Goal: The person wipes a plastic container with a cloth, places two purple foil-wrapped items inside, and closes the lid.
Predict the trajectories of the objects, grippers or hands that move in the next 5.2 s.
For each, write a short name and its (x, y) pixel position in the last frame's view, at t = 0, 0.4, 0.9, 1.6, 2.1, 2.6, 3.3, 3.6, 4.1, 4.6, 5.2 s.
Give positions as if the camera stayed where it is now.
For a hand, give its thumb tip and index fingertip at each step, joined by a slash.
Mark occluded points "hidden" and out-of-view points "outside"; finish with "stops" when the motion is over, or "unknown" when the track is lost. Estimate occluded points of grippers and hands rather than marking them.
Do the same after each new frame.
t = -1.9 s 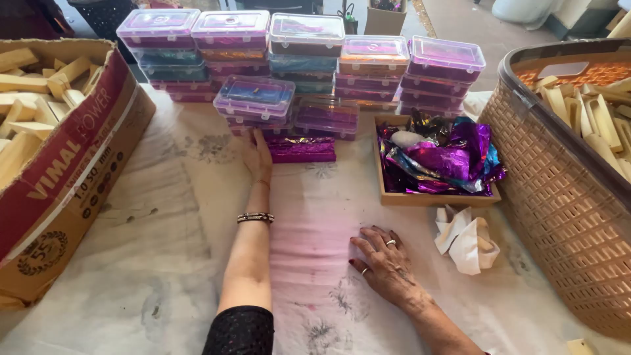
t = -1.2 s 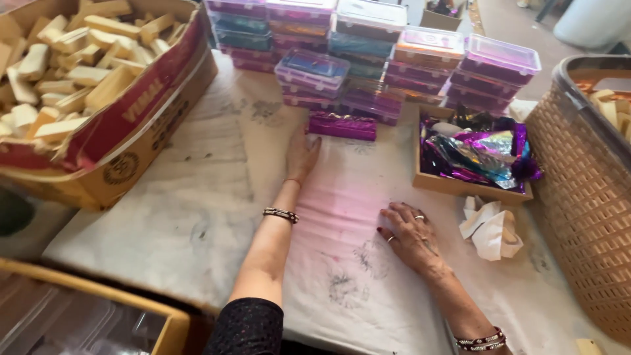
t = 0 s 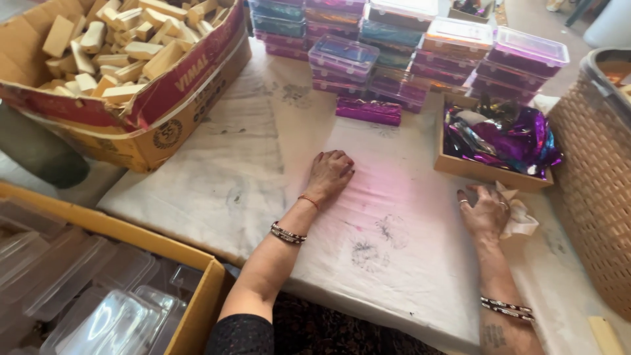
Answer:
clear plastic container with lid: (18, 258) (18, 258) (18, 258) (18, 258) (18, 258) (18, 258) (18, 258) outside outside outside outside
left hand: (352, 170)/(350, 165) (352, 174)/(350, 167) (358, 145)/(357, 125) (388, 122)/(382, 98) (380, 111)/(377, 89) (253, 153)/(251, 120) (30, 278)/outside (20, 283)/outside outside outside outside
right hand: (460, 195)/(472, 187) (459, 193)/(466, 188) (452, 195)/(460, 189) (446, 194)/(455, 184) (445, 196)/(456, 187) (446, 198)/(455, 188) stops

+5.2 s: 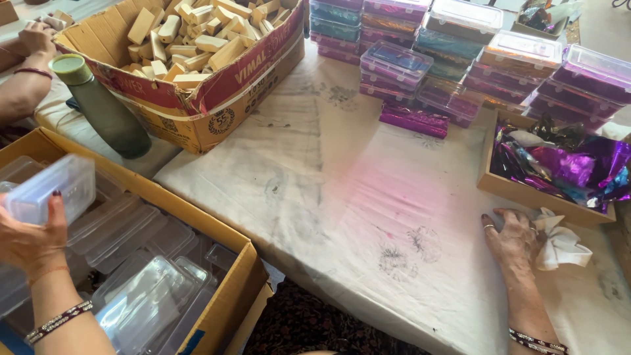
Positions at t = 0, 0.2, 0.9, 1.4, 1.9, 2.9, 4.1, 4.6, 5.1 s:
clear plastic container with lid: (51, 191) (41, 156) (389, 117) (447, 183) (476, 213) (486, 203) (486, 209) (474, 202) (457, 193)
white cloth: (560, 243) (560, 243) (560, 243) (535, 213) (431, 178) (426, 188) (469, 193) (512, 200) (486, 197)
left hand: (56, 209)/(20, 208) (45, 191)/(28, 175) (377, 105)/(361, 87) (430, 160)/(420, 148) (441, 208)/(443, 184) (453, 220)/(459, 175) (450, 231)/(460, 204) (428, 207)/(462, 189) (422, 168)/(421, 154)
right hand: (485, 223)/(497, 212) (485, 223)/(498, 211) (530, 212)/(549, 210) (532, 213)/(545, 212) (433, 198)/(439, 181) (431, 204)/(433, 186) (475, 198)/(477, 191) (534, 202)/(522, 200) (501, 199)/(503, 198)

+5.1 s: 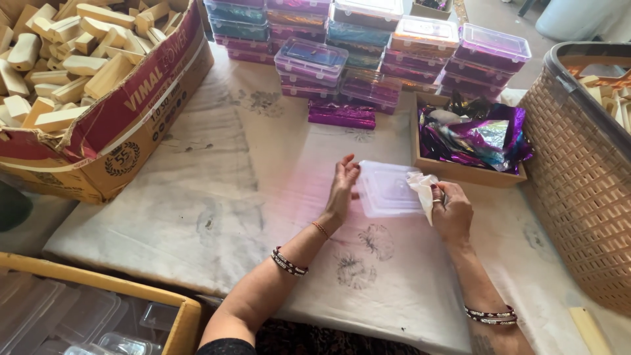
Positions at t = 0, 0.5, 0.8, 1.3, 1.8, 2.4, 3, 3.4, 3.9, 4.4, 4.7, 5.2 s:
clear plastic container with lid: (396, 190) (426, 201) (415, 208) (424, 204) (411, 205) (424, 211) (414, 206) stops
white cloth: (424, 190) (382, 195) (439, 180) (420, 190) (429, 191) (397, 200) (452, 180) (404, 192) (417, 183) (438, 182) (363, 205) (453, 178)
left hand: (359, 170)/(355, 154) (401, 219)/(392, 180) (402, 219)/(393, 181) (395, 220)/(398, 183) (392, 227)/(413, 201) (405, 217)/(389, 174) (396, 205)/(386, 180) (395, 207)/(386, 181) (396, 208)/(382, 188) (398, 206)/(386, 184) (388, 212)/(388, 184) (395, 206)/(384, 183)
right hand: (436, 186)/(436, 184) (387, 213)/(380, 192) (436, 184)/(437, 170) (420, 201)/(423, 191) (440, 184)/(436, 185) (416, 212)/(418, 200) (452, 176)/(451, 171) (407, 207)/(409, 198) (417, 198)/(422, 179) (441, 190)/(448, 183) (373, 215)/(366, 194) (460, 180)/(457, 183)

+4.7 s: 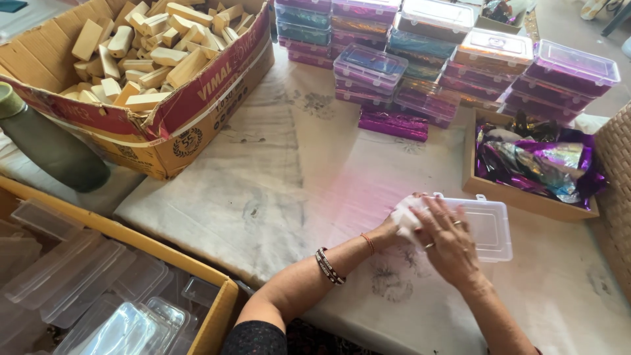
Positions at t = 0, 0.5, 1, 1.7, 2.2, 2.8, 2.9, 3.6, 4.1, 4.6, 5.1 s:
clear plastic container with lid: (463, 228) (460, 228) (461, 226) (460, 226) (460, 224) (452, 222) (443, 219) (452, 243) (416, 191) (455, 215) (459, 233)
white cloth: (407, 217) (508, 202) (411, 219) (508, 199) (454, 203) (500, 203) (488, 209) (490, 201) (450, 222) (512, 199) (408, 218)
left hand: (431, 228)/(434, 200) (440, 223)/(430, 198) (432, 219)/(430, 199) (440, 223)/(432, 197) (440, 225)/(428, 199) (439, 213)/(432, 181) (429, 198)/(424, 181) (444, 237)/(440, 205) (413, 187)/(388, 163) (430, 210)/(420, 171) (425, 226)/(425, 196)
right hand: (417, 228)/(411, 206) (517, 205)/(512, 208) (419, 231)/(416, 208) (515, 211)/(520, 198) (448, 217)/(450, 195) (521, 203)/(501, 185) (505, 204)/(500, 185) (510, 204)/(494, 193) (446, 218)/(444, 200) (504, 201)/(503, 193) (405, 233)/(412, 202)

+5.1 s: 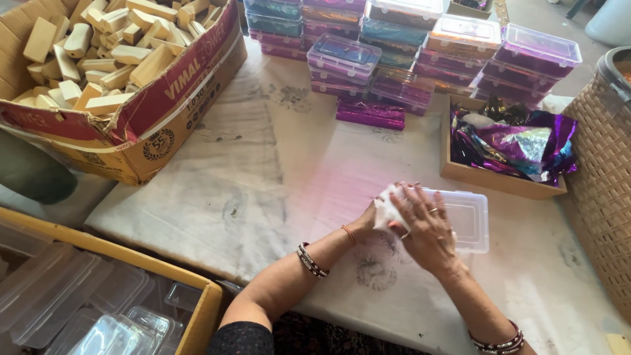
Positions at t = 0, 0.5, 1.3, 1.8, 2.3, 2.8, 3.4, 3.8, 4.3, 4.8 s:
clear plastic container with lid: (441, 220) (438, 212) (443, 218) (436, 212) (430, 206) (427, 198) (440, 214) (423, 190) (407, 172) (424, 194)
white cloth: (390, 209) (471, 196) (413, 196) (481, 194) (477, 198) (476, 197) (484, 195) (457, 202) (436, 205) (474, 189)
left hand: (408, 215)/(407, 185) (418, 205)/(411, 184) (424, 220)/(419, 194) (419, 206)/(414, 181) (400, 182)/(399, 177) (395, 177)/(395, 174) (420, 214)/(413, 187) (409, 198)/(395, 167) (400, 185)/(370, 154) (395, 178)/(380, 156)
right hand: (388, 225)/(394, 193) (480, 183)/(469, 183) (419, 204)/(426, 183) (494, 186)/(474, 177) (481, 189)/(458, 179) (479, 193)/(455, 184) (489, 187)/(473, 172) (458, 200)/(440, 190) (432, 202)/(422, 191) (476, 188)/(468, 181)

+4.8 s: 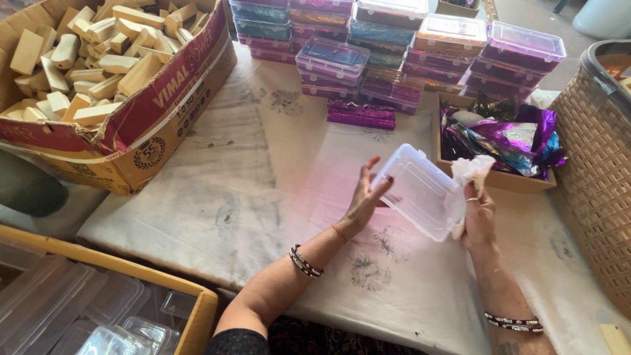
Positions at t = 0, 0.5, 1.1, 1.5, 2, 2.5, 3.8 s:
clear plastic container with lid: (418, 191) (421, 202) (421, 200) (427, 199) (426, 210) (405, 175) (430, 209)
white cloth: (467, 184) (458, 186) (431, 179) (468, 187) (467, 177) (449, 201) (465, 171)
left hand: (389, 176)/(373, 154) (407, 200)/(389, 168) (407, 203)/(386, 174) (404, 199)/(389, 167) (407, 196)/(400, 172) (377, 165)/(370, 156) (418, 210)/(404, 184)
right hand: (469, 183)/(461, 177) (451, 195)/(461, 189) (430, 194)/(439, 173) (476, 178)/(464, 173) (481, 181)/(462, 171) (460, 187)/(438, 180) (474, 182)/(467, 170)

